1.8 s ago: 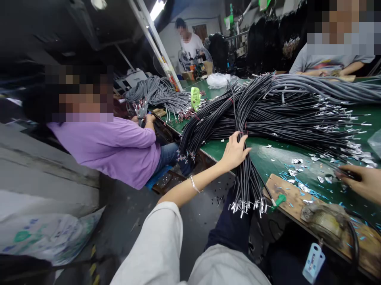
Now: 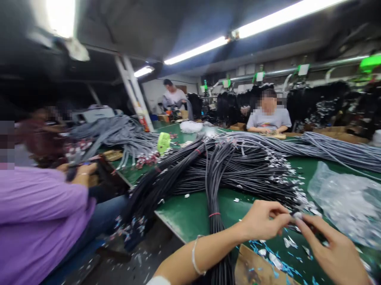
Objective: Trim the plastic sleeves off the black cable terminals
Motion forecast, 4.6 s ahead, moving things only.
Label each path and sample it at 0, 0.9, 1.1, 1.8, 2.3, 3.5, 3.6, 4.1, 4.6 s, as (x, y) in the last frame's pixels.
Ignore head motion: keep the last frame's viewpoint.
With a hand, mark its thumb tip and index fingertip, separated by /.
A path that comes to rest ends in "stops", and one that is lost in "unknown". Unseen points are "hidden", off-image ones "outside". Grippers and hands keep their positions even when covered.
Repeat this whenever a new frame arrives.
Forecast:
left hand: (290, 218)/(293, 222) (299, 228)/(294, 232) (296, 227)/(292, 231) (297, 228)/(290, 235) (300, 235)/(294, 242) (292, 227)/(288, 237) (291, 226)/(288, 237) (310, 246)/(292, 251) (313, 259)/(284, 249)
right hand: (294, 225)/(295, 219) (301, 228)/(302, 234) (303, 230)/(300, 229) (304, 226)/(296, 227) (313, 228)/(309, 213) (310, 230)/(313, 221) (308, 231)/(312, 223) (307, 245)/(305, 259) (306, 236)/(323, 270)

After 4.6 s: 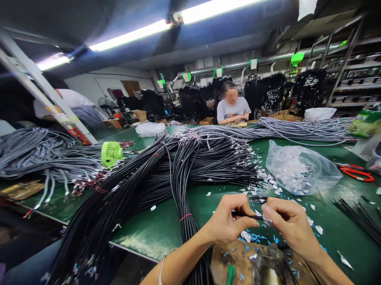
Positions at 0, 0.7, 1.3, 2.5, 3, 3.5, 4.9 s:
left hand: (266, 224)/(247, 224) (255, 248)/(249, 249) (257, 249)/(251, 247) unknown
right hand: (262, 206)/(276, 228) (267, 258)/(271, 272) (281, 177)/(277, 180) unknown

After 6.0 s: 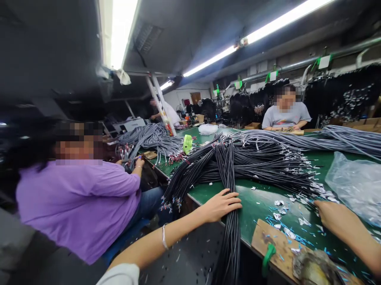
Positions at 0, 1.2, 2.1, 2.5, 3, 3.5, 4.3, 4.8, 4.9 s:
black cable bundle with red band: (232, 198) (217, 179) (238, 180) stops
small black snips: (312, 205) (315, 220) (328, 206) (336, 198) (326, 203) (328, 204) (325, 204) (320, 206) (321, 205)
left hand: (228, 211)/(242, 208) (248, 184)/(247, 178) (283, 182)/(290, 182) (304, 196)/(308, 199) (300, 200)/(308, 201) (299, 201)/(299, 204) (292, 194)/(298, 195) (291, 191)/(295, 202) (290, 190)/(293, 200)
right hand: (325, 211)/(318, 211) (310, 221)/(308, 215) (328, 204)/(326, 205) (318, 192)/(311, 198) (311, 199)/(311, 202) (312, 200)/(309, 202) (313, 203)/(312, 199) (309, 205)/(307, 200) (307, 202)/(312, 196)

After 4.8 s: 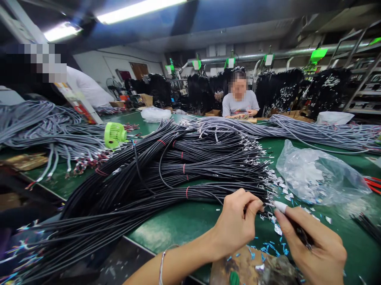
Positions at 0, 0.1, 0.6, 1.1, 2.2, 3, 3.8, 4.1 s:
small black snips: (301, 233) (298, 227) (281, 208) (284, 208) (299, 222) (293, 224) (291, 213) (315, 244)
left hand: (257, 201)/(262, 214) (257, 199)/(260, 211) (257, 201)/(259, 209) (257, 202)/(260, 209) (256, 204)/(259, 205) (260, 205)/(263, 207) (269, 224)/(269, 232) (265, 210)/(265, 229)
right hand: (278, 217)/(276, 212) (276, 213)/(279, 203) (287, 218)/(274, 209) (285, 218)/(281, 208) (277, 213)/(275, 206) (273, 214)/(272, 208) (270, 213)/(279, 231) (281, 225)/(277, 216)

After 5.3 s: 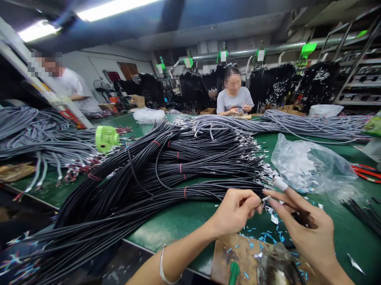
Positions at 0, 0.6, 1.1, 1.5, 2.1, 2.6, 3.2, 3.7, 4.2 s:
small black snips: (302, 216) (305, 212) (300, 217) (298, 216) (289, 221) (304, 198) (297, 210) (301, 202) (279, 206)
left hand: (263, 197)/(260, 216) (276, 213)/(261, 214) (266, 196)/(257, 205) (270, 203)/(259, 210) (263, 198)/(257, 205) (261, 201)/(263, 204) (259, 200)/(261, 203) (265, 200)/(260, 191) (250, 205)/(266, 213)
right hand: (274, 203)/(274, 183) (270, 202)/(269, 185) (271, 202)/(277, 181) (269, 200)/(270, 187) (269, 206)/(261, 197) (284, 190)/(286, 180) (273, 198)/(270, 190) (268, 197)/(266, 187) (269, 203)/(263, 190)

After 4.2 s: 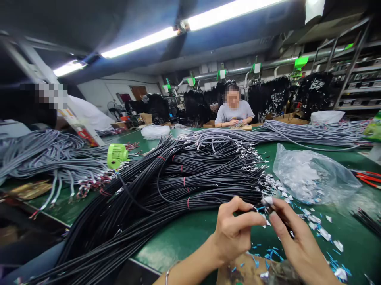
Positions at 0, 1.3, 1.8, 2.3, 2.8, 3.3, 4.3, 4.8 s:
small black snips: (279, 217) (290, 225) (288, 226) (287, 211) (303, 207) (288, 215) (304, 202) (296, 220)
left hand: (249, 217)/(265, 224) (255, 210)/(254, 203) (253, 204)/(253, 225) (262, 214)/(262, 217) (260, 210)/(261, 217) (262, 213)/(262, 221) (259, 210)/(258, 217) (260, 212)/(260, 215)
right hand: (269, 215)/(263, 201) (267, 214)/(261, 207) (267, 217)/(263, 211) (266, 210)/(267, 213) (280, 201)/(279, 205) (267, 213)/(272, 221) (290, 196)/(291, 200) (274, 211)/(275, 216)

